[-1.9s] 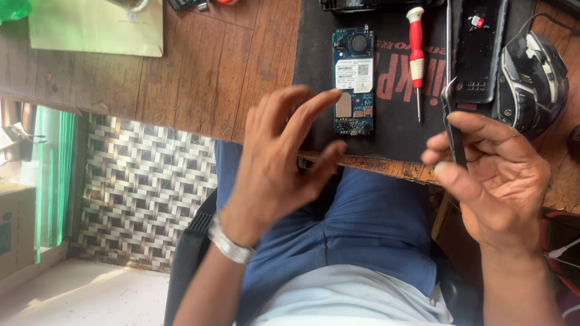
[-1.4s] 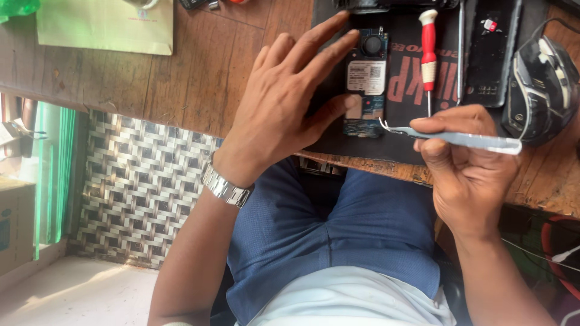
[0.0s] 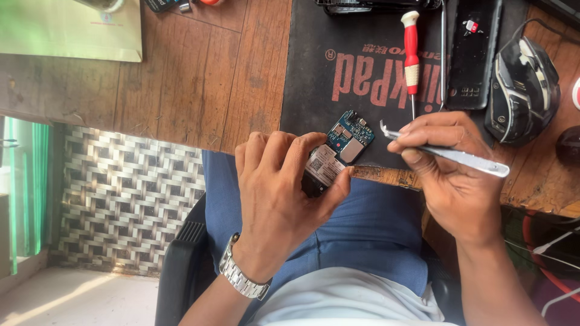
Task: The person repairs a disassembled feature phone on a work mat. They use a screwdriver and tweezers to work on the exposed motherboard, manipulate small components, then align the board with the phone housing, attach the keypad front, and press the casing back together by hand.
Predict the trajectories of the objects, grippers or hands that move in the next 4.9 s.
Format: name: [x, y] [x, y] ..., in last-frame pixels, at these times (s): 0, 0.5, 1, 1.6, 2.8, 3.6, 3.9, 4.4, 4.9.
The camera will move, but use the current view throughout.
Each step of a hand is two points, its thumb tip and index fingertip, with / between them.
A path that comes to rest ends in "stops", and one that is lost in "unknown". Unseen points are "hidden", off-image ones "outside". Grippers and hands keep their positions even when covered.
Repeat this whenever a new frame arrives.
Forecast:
curved metal tweezers: [446, 153] [440, 150] [440, 125] [432, 128] [432, 137] stops
right hand: [404, 152]/[409, 145] [391, 143]/[408, 135] [396, 130]/[424, 118] [393, 128]/[410, 123] [392, 130]/[406, 129] stops

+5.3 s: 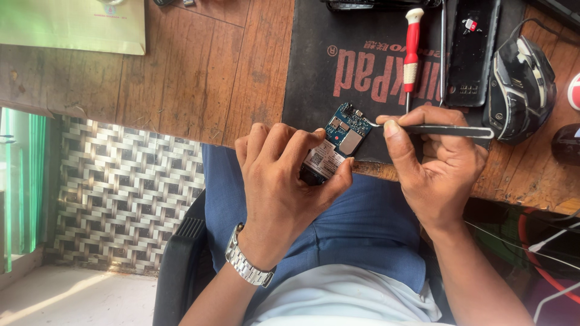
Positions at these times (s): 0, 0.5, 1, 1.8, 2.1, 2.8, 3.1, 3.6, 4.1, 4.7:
blue phone motherboard: [333, 150] [332, 150] [332, 150] [333, 149] [333, 149] [332, 149] [332, 150] [331, 149] [331, 149] [337, 133]
curved metal tweezers: [430, 129] [431, 129] [427, 130] [427, 130] [428, 131] [431, 131] [434, 132] [431, 133] [430, 131] [443, 128]
left hand: [355, 164]/[320, 140] [355, 166]/[321, 140] [355, 166]/[322, 140] [354, 166]/[321, 140] [355, 165]/[320, 141] [354, 164]/[321, 140] [355, 166]/[319, 140] [355, 167]/[320, 141] [355, 165]/[319, 139] [360, 145]/[322, 118]
right hand: [390, 124]/[403, 123] [392, 123]/[405, 122] [390, 123]/[401, 124] [389, 123]/[402, 124] [390, 123]/[403, 124] [393, 125]/[404, 126] [396, 124]/[407, 125] [394, 125]/[406, 126] [393, 123]/[404, 124] [406, 126]/[422, 117]

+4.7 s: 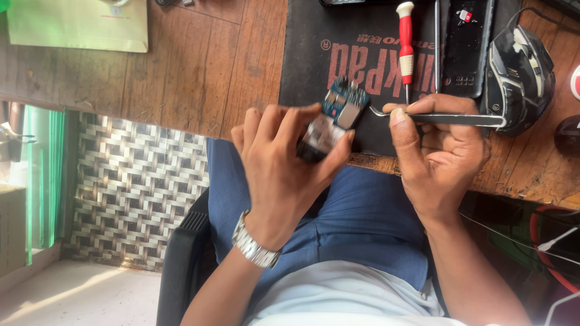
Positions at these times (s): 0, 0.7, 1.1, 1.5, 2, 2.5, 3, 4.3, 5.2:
blue phone motherboard: [332, 126] [340, 108] [340, 108] [340, 108] [348, 84] [351, 73] stops
curved metal tweezers: [438, 119] [440, 119] [433, 120] [432, 123] [415, 137] [409, 125] [410, 126] [407, 128] [403, 129]
left hand: [355, 137]/[316, 111] [261, 124]/[267, 92] [262, 129]/[273, 90] [278, 135]/[292, 102] [329, 139]/[319, 102] [330, 129]/[330, 98] stops
right hand: [401, 118]/[417, 109] [398, 116]/[419, 106] [393, 117]/[414, 105] [392, 121]/[413, 109] [376, 142]/[388, 138] [376, 125]/[391, 123] [376, 126]/[390, 120] [374, 128]/[388, 121] [370, 128]/[383, 123]

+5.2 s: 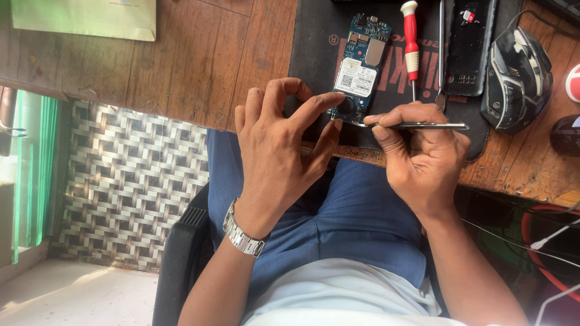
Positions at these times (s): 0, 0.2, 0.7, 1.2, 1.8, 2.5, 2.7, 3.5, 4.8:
blue phone motherboard: [360, 69] [361, 72] [359, 75] [322, 88] [321, 97] stops
curved metal tweezers: [407, 125] [409, 127] [410, 126] [426, 120] [423, 125] [415, 126] stops
left hand: [336, 126]/[339, 95] [341, 132]/[339, 97] [345, 135]/[337, 103] [315, 121]/[345, 81] [353, 120]/[348, 86] stops
right hand: [375, 124]/[388, 119] [374, 124]/[389, 121] [375, 128]/[391, 119] [385, 124]/[403, 118] [386, 123]/[403, 120] [380, 125]/[394, 124] [381, 127]/[397, 120] stops

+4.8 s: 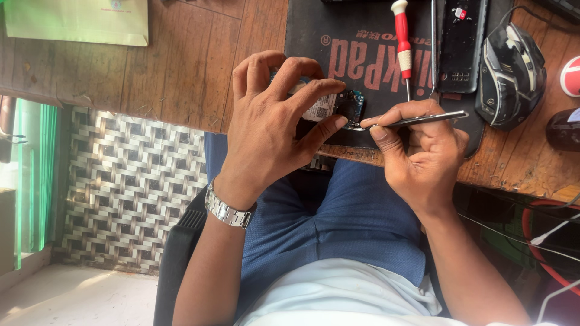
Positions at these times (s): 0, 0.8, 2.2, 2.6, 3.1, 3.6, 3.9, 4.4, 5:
blue phone motherboard: [314, 99] [315, 100] [314, 99] [314, 100] [314, 100] [311, 117] [311, 117] [311, 119] [313, 128]
curved metal tweezers: [408, 121] [411, 123] [407, 123] [412, 122] [409, 120] [421, 123] [416, 119] stops
left hand: [349, 123]/[339, 89] [347, 120]/[339, 88] [348, 120]/[339, 87] [348, 122]/[338, 87] [347, 121]/[338, 87] [354, 139]/[324, 93] [357, 136]/[325, 93] [354, 131]/[324, 93] [356, 132]/[318, 102]
right hand: [373, 122]/[387, 117] [374, 122]/[388, 121] [372, 123]/[385, 118] [376, 123]/[392, 116] [373, 121]/[388, 116] [384, 121]/[400, 116] [379, 116]/[394, 115] stops

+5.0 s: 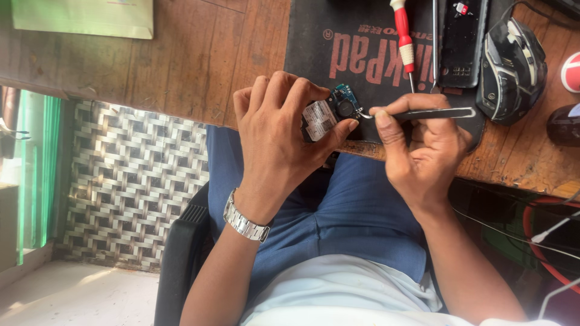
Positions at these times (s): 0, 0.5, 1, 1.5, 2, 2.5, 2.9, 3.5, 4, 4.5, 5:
curved metal tweezers: [418, 114] [417, 120] [434, 120] [425, 116] [423, 120] [417, 125] [416, 128] [442, 113] [418, 102] [412, 98] [411, 99]
right hand: [381, 110]/[395, 107] [383, 116]/[397, 111] [398, 119]/[413, 110] [387, 115]/[403, 109] [386, 116]/[403, 112] [384, 121]/[398, 116] [382, 122]/[396, 119] [407, 111]/[433, 97] [383, 100]/[405, 94] [376, 101]/[396, 97] [375, 98]/[396, 94]

